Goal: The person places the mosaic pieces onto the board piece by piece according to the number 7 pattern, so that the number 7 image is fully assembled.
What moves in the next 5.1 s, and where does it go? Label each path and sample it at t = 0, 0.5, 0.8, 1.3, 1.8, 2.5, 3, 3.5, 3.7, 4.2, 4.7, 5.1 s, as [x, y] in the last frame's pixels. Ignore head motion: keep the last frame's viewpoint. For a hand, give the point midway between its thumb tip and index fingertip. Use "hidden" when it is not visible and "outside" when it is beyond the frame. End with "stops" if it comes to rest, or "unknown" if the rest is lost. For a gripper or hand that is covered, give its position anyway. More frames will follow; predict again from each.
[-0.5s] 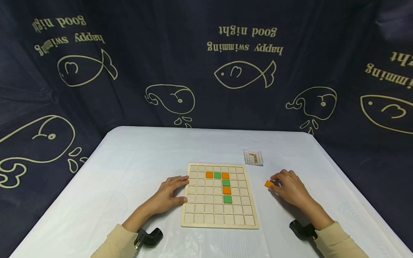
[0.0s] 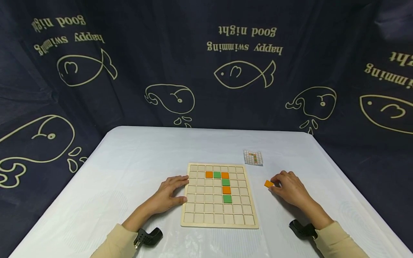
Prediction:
orange square mosaic tile: [268, 184] [269, 184] [269, 184] [263, 183] [255, 185] [243, 192] [236, 199] [232, 203] [231, 204] [229, 206] stops
right hand: [273, 187] [273, 187] [273, 187] [267, 185] [259, 187] [248, 195] [240, 201] [235, 205] [233, 207] [232, 210] stops

